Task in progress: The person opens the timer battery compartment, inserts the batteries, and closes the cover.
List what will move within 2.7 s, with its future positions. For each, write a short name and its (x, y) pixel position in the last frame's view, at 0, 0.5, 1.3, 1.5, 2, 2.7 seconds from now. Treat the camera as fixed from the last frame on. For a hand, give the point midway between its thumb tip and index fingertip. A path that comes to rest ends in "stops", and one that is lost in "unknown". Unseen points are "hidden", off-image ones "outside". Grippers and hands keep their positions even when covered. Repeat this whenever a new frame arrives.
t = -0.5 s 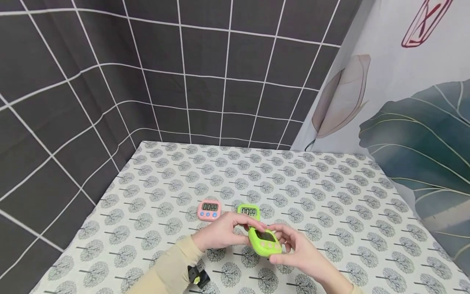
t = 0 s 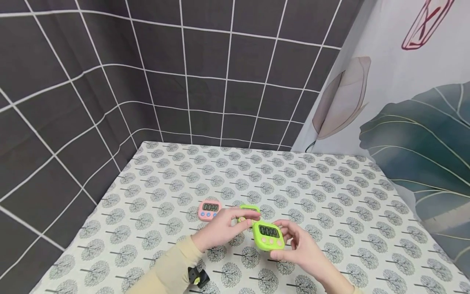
green digital timer: (269, 236) (271, 234) (274, 232) (276, 230) (282, 227) (283, 223)
left hand: (261, 219) (268, 229) (273, 234) (275, 232) (279, 230) (279, 231)
right hand: (275, 240) (278, 238) (280, 235) (282, 234) (287, 231) (289, 227)

